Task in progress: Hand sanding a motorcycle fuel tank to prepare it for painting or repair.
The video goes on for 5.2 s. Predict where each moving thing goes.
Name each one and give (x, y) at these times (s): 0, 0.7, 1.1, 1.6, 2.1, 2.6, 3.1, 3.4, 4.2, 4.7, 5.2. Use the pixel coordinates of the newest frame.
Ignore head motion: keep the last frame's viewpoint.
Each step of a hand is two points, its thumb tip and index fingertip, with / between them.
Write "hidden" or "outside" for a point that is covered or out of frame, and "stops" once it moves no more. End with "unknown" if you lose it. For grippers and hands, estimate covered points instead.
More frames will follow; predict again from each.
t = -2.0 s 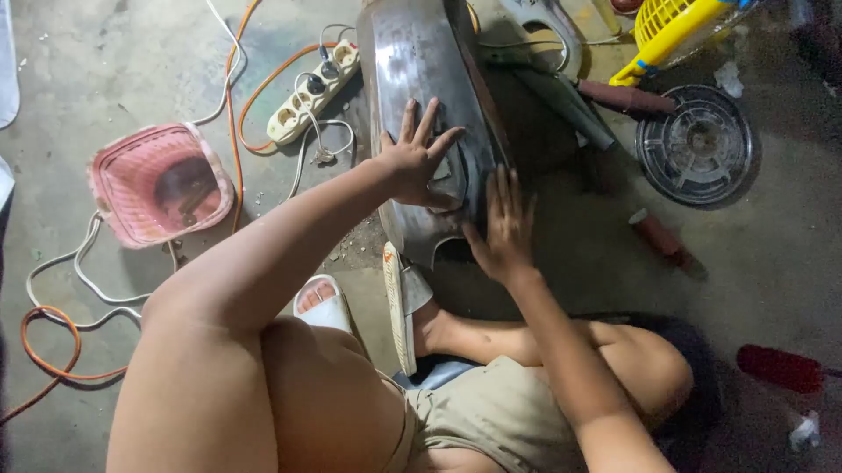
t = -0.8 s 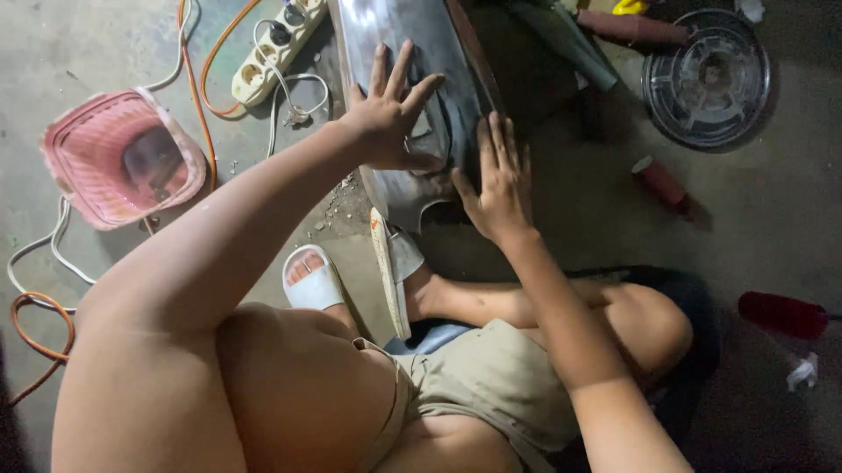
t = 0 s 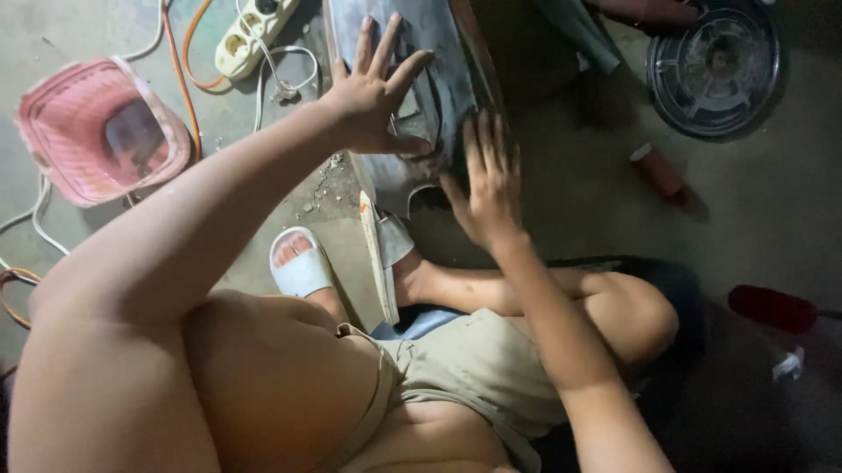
right hand: (442, 174)/(468, 120) (431, 132)/(452, 76) (428, 147)/(454, 85) (430, 159)/(456, 94) (428, 175)/(459, 109) (430, 188)/(462, 123) (424, 161)/(454, 90) (428, 177)/(460, 111) (420, 138)/(452, 77) (429, 127)/(456, 66) (426, 139)/(456, 79)

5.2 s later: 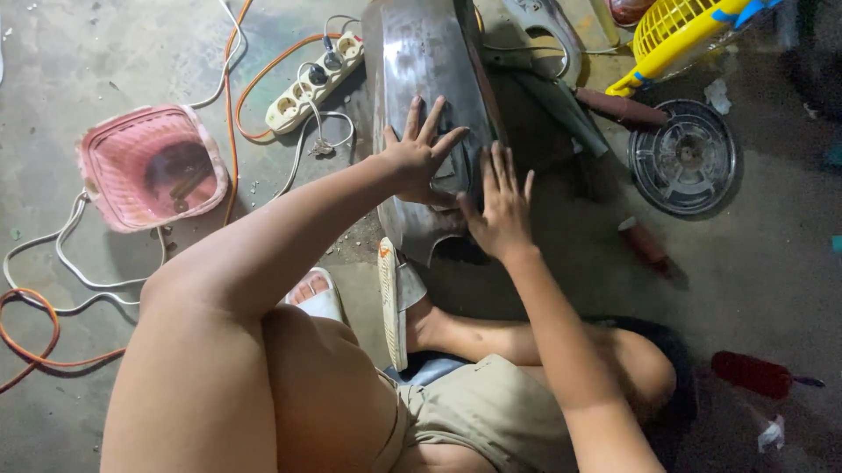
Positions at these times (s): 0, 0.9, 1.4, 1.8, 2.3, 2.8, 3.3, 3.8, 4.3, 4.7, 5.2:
right hand: (456, 196)/(482, 149) (454, 226)/(482, 178) (458, 213)/(483, 166) (458, 223)/(481, 178) (457, 208)/(483, 162) (459, 205)/(484, 160) (458, 220)/(482, 174) (453, 222)/(481, 181) (457, 230)/(483, 184) (465, 197)/(489, 156) (467, 202)/(493, 160)

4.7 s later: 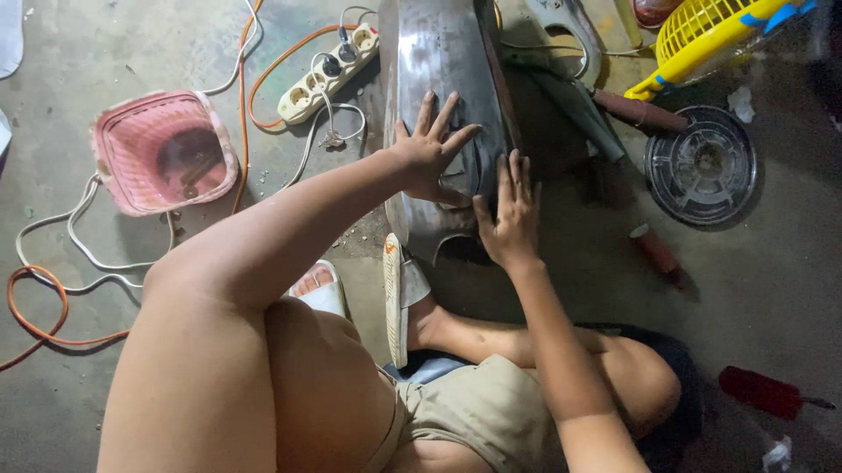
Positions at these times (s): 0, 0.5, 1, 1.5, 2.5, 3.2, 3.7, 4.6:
small reddish-brown sandpaper piece: hidden hidden hidden hidden (513, 204) (519, 183) (516, 190) (514, 199)
right hand: (473, 197)/(501, 157) (475, 202)/(505, 161) (473, 205)/(502, 164) (467, 222)/(497, 181) (497, 228)/(499, 194) (499, 202)/(501, 176) (497, 208)/(497, 185) (497, 218)/(495, 198)

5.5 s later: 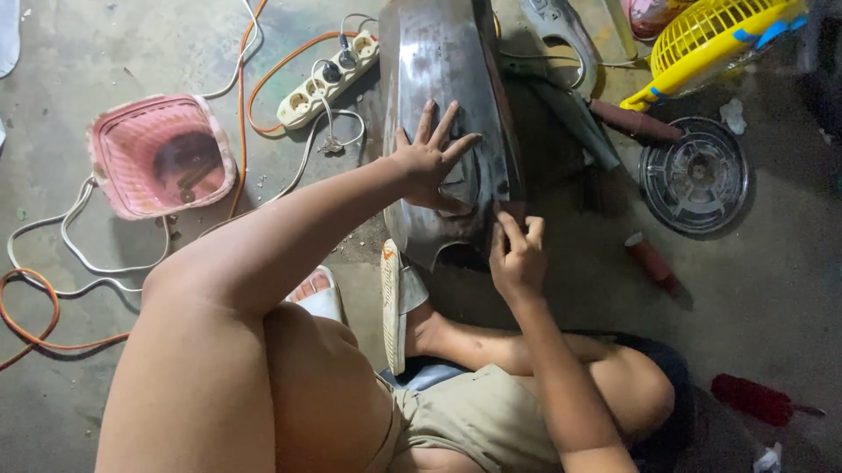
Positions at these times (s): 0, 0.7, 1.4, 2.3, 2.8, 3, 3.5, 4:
small reddish-brown sandpaper piece: (516, 212) (517, 190) (517, 185) (516, 198) (516, 209) (518, 181) (517, 195) (516, 208)
right hand: (501, 229)/(499, 217) (496, 209)/(498, 184) (496, 202)/(497, 181) (494, 216)/(496, 195) (494, 228)/(495, 207) (496, 197)/(497, 176) (497, 210)/(499, 186) (495, 223)/(495, 205)

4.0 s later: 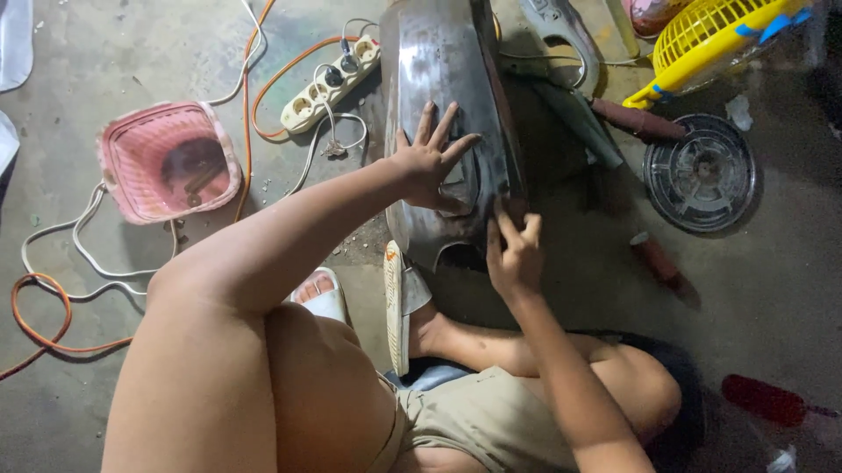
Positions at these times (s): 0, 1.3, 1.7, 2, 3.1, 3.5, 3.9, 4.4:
small reddish-brown sandpaper piece: (516, 208) (513, 208) (514, 206) (520, 180) (515, 208) (514, 210) (513, 211) (514, 203)
right hand: (495, 223)/(495, 205) (491, 227)/(494, 206) (492, 218)/(495, 197) (498, 198)/(501, 177) (493, 226)/(495, 206) (492, 228)/(494, 208) (492, 228)/(493, 209) (491, 221)/(493, 201)

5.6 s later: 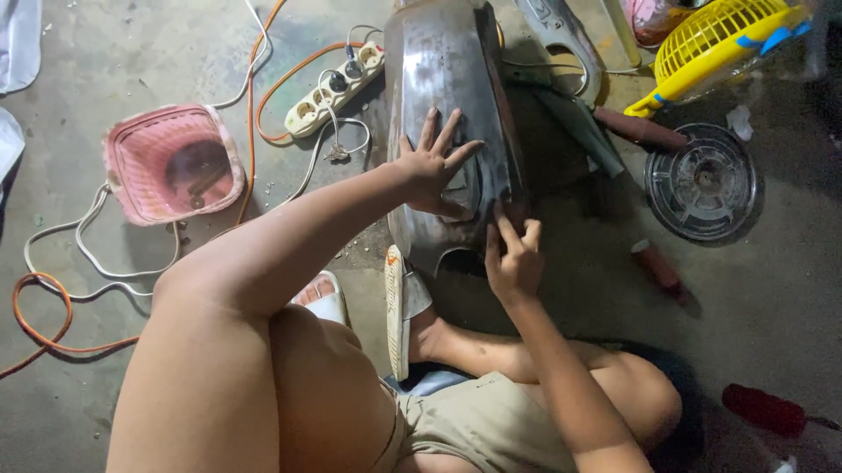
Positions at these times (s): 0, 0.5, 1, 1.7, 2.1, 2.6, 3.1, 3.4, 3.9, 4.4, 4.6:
small reddish-brown sandpaper piece: (514, 212) (517, 208) (521, 194) (517, 214) (517, 215) (519, 201) (520, 189) (516, 211) (521, 198) (522, 192) (516, 214)
right hand: (491, 230)/(494, 209) (495, 226)/(498, 206) (498, 208)/(503, 189) (495, 230)/(497, 210) (495, 233)/(498, 212) (496, 218)/(500, 196) (495, 206)/(499, 185) (493, 229)/(497, 208) (496, 213)/(501, 194) (498, 209)/(501, 189) (494, 229)/(497, 210)

